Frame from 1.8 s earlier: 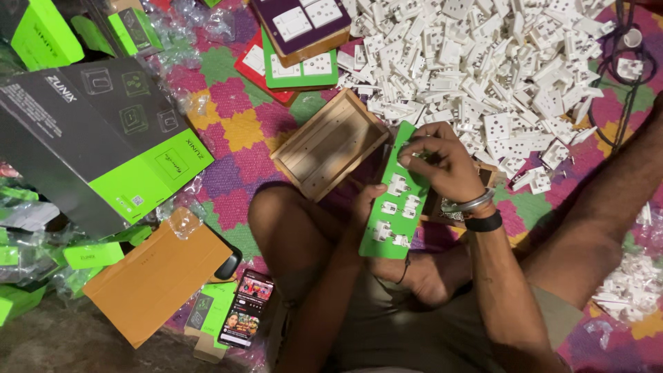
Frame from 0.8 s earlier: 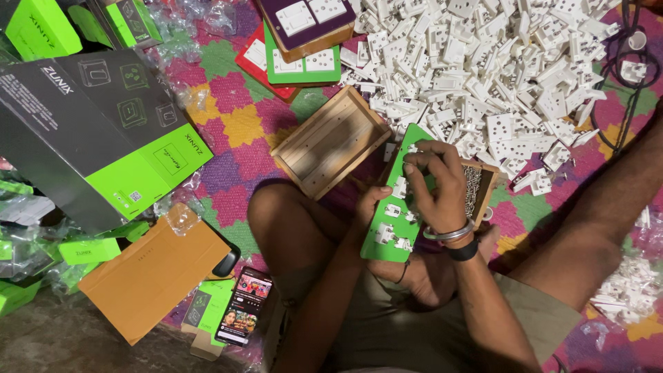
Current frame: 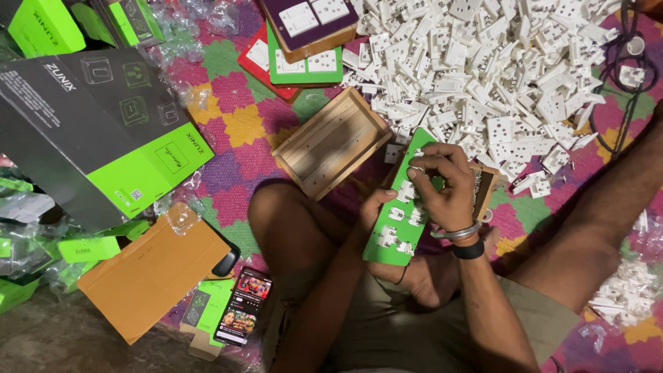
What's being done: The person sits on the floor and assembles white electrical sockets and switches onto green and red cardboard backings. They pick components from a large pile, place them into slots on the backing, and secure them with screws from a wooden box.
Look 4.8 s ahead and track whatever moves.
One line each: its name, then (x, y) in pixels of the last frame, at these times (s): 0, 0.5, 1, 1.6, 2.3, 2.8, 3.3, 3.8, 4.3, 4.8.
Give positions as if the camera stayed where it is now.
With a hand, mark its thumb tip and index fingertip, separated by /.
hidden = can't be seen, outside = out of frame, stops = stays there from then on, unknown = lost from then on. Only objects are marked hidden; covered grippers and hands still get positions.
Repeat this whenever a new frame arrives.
green switch plate with white sockets: (402, 199) (404, 200) (405, 197) (406, 200) (405, 199) (407, 201) (407, 202) (423, 203) (475, 213) (421, 196)
left hand: (391, 192)/(415, 186) (393, 193)/(416, 185) (391, 190)/(414, 193) (396, 194)/(416, 184) (395, 194)/(415, 180) (397, 198)/(419, 176) (400, 201)/(421, 183) (415, 218)/(434, 177) (447, 272)/(445, 177) (423, 237)/(430, 171)
right hand: (411, 172)/(415, 163) (413, 171)/(419, 163) (429, 169)/(432, 160) (421, 175)/(420, 166) (417, 176)/(422, 167) (424, 166)/(438, 162) (426, 168)/(446, 161) (433, 176)/(454, 145) (490, 256)/(518, 185) (474, 194)/(473, 185)

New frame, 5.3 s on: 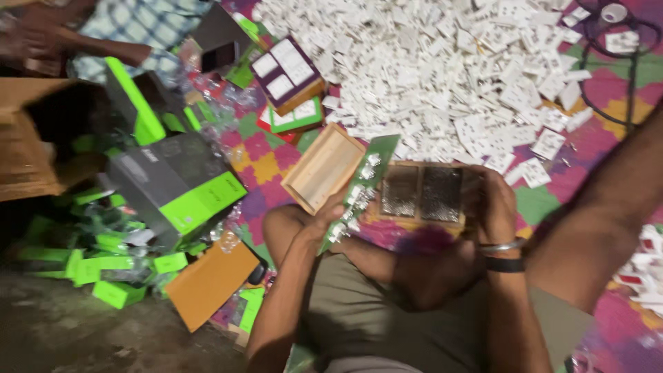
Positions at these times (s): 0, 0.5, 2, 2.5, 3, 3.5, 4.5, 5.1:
green switch plate with white sockets: (359, 193) (353, 193) (384, 196) (306, 169) (322, 157) (309, 140) (265, 45) (265, 45)
open wooden switch box: (323, 168) (323, 168) (323, 168) (323, 168) (341, 169) (326, 159) (289, 65) (289, 65)
left hand: (346, 209)/(369, 182) (329, 204)/(367, 185) (385, 246)/(359, 179) (319, 204)/(286, 152) (334, 191)/(305, 142) (321, 179)/(288, 125) outside outside
right hand: (490, 171)/(470, 166) (471, 173)/(462, 175) (440, 193)/(433, 201) (447, 180)/(440, 180) (439, 185)/(436, 182) (436, 186)/(434, 182) outside outside

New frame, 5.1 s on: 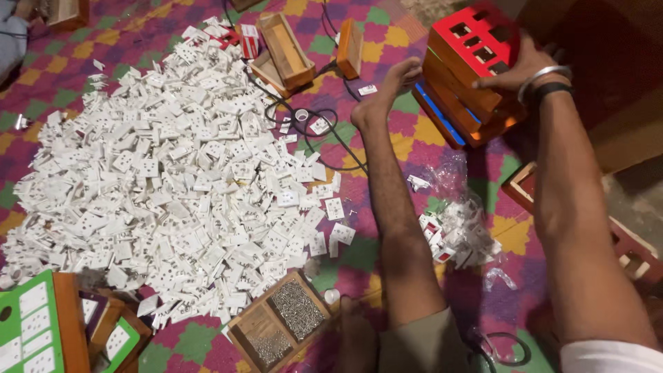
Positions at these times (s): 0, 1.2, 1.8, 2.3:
red switch plate: (479, 39) outside outside outside
wooden switch box base: (458, 68) outside outside outside
wooden two-compartment screw tray: (281, 322) (278, 329) (285, 328) (298, 327)
left hand: (364, 102)/(410, 89) outside/(156, 359) outside/(171, 347) outside/(177, 361)
right hand: (482, 91)/(526, 36) (296, 347)/(274, 309) (299, 338)/(284, 306) (304, 331)/(291, 299)

